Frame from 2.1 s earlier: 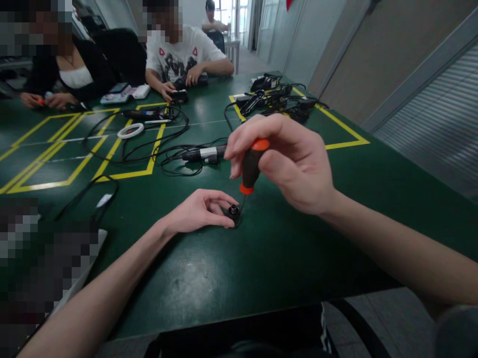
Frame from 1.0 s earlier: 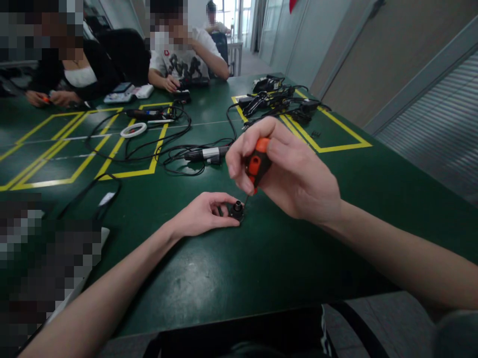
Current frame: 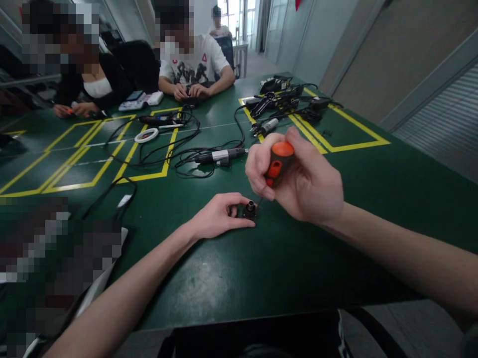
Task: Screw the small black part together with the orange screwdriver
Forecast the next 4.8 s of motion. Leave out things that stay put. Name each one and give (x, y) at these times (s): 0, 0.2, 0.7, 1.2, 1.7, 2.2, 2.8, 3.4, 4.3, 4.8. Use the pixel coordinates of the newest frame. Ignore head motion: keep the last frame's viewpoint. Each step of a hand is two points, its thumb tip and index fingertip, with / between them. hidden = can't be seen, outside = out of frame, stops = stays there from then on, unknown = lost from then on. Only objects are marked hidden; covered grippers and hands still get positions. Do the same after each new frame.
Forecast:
orange and black screwdriver: (278, 165) (279, 160) (280, 161) (279, 164) (275, 160) (276, 160) (276, 167) (273, 163) (271, 156) (273, 156)
left hand: (258, 226)/(256, 211) (259, 229)/(258, 210) (251, 222)/(251, 202) (258, 223)/(252, 208) (257, 223)/(253, 204) (255, 222)/(256, 209) stops
right hand: (291, 109)/(265, 166) (297, 109)/(265, 158) (289, 113)/(267, 157) (286, 118)/(268, 157) (283, 121)/(270, 157) (279, 124)/(267, 170) (274, 134)/(265, 186) (282, 127)/(265, 162) (278, 129)/(263, 161) (280, 114)/(260, 165)

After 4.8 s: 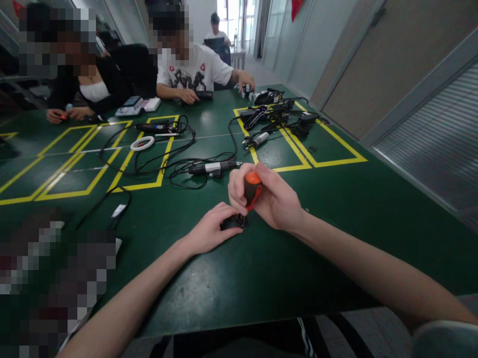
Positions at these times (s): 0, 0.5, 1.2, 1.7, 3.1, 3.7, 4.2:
orange and black screwdriver: (252, 188) (255, 164) (247, 175) (250, 172) (251, 172) (244, 178) (246, 175)
small black part: (236, 222) (236, 208) stops
left hand: (243, 230)/(244, 220) (238, 217)/(241, 200) (235, 218)/(235, 209) (234, 216)/(235, 209) (233, 215)/(233, 211) (235, 216)/(235, 211) (240, 220)/(240, 206)
right hand: (256, 158)/(242, 192) (260, 128)/(249, 167) (246, 149)/(243, 174) (250, 142)/(238, 174) (253, 145)/(241, 173) (247, 153)/(241, 171) (249, 147)/(240, 171)

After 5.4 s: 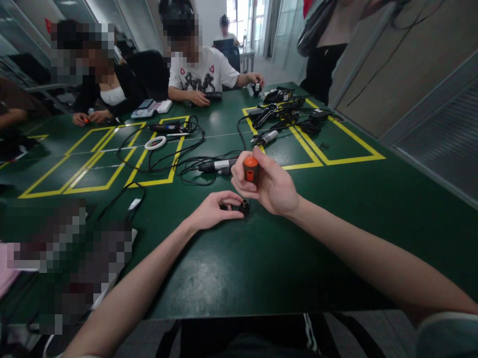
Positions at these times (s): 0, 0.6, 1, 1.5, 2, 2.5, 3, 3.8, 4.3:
right hand: (251, 139)/(243, 180) (254, 143)/(247, 167) (255, 140)/(252, 162) (256, 146)/(248, 162) (260, 139)/(245, 162) (262, 134)/(243, 169) (262, 133)/(246, 168) (255, 144)/(248, 166) (254, 145)/(251, 163)

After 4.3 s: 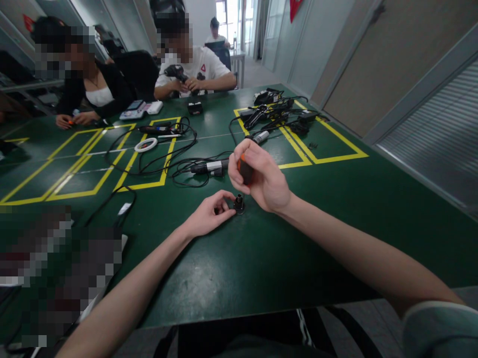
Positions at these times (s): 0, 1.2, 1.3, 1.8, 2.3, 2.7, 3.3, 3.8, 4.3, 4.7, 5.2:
orange and black screwdriver: (245, 169) (248, 169) (247, 170) (245, 172) (243, 172) (237, 176) (250, 175) (245, 174) (259, 174) (252, 176) (251, 169)
right hand: (243, 147)/(241, 164) (254, 137)/(235, 166) (252, 145)/(238, 164) (252, 149)/(236, 170) (244, 141)/(230, 172) (227, 157)/(233, 170) (256, 164)/(242, 178) (253, 175)/(229, 177) (254, 169)/(262, 174) (240, 147)/(244, 175) (245, 139)/(245, 174)

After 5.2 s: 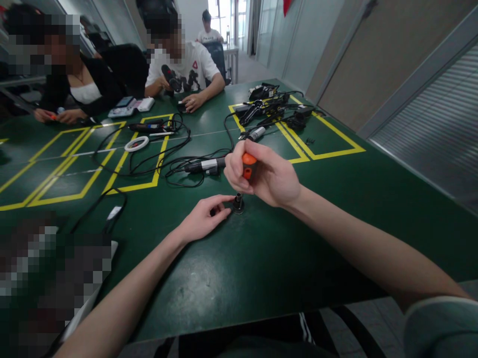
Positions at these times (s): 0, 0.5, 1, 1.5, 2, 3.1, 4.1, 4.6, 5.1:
left hand: (230, 211)/(236, 202) (231, 211)/(237, 204) (232, 211)/(238, 201) (230, 210)/(234, 202) (228, 211)/(236, 203) (228, 210)/(237, 194) (228, 211)/(238, 195) (227, 211)/(238, 190) (228, 210)/(237, 198)
right hand: (240, 135)/(241, 173) (239, 129)/(241, 172) (241, 135)/(243, 162) (241, 127)/(244, 154) (237, 134)/(242, 157) (229, 138)/(236, 169) (232, 128)/(237, 177) (238, 130)/(241, 168) (239, 120)/(242, 164)

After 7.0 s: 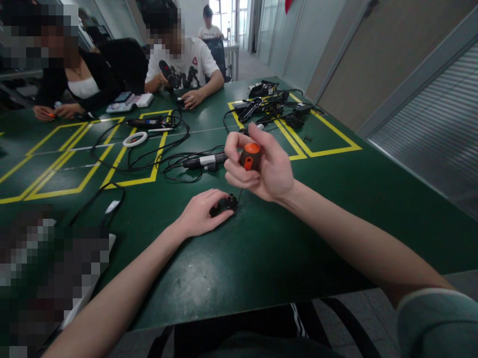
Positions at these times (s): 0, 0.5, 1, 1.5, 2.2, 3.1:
orange and black screwdriver: (250, 158) (247, 160) (250, 160) (245, 159) (239, 167) (240, 163)
left hand: (232, 211)/(229, 203) (230, 209)/(229, 200) (228, 206)/(229, 198) (232, 215)/(233, 198) (232, 212)/(231, 200) (242, 221)/(241, 208)
right hand: (241, 116)/(242, 161) (232, 117)/(243, 172) (241, 112)/(243, 170) (236, 115)/(241, 169) (229, 134)/(232, 166) (230, 137)/(232, 168)

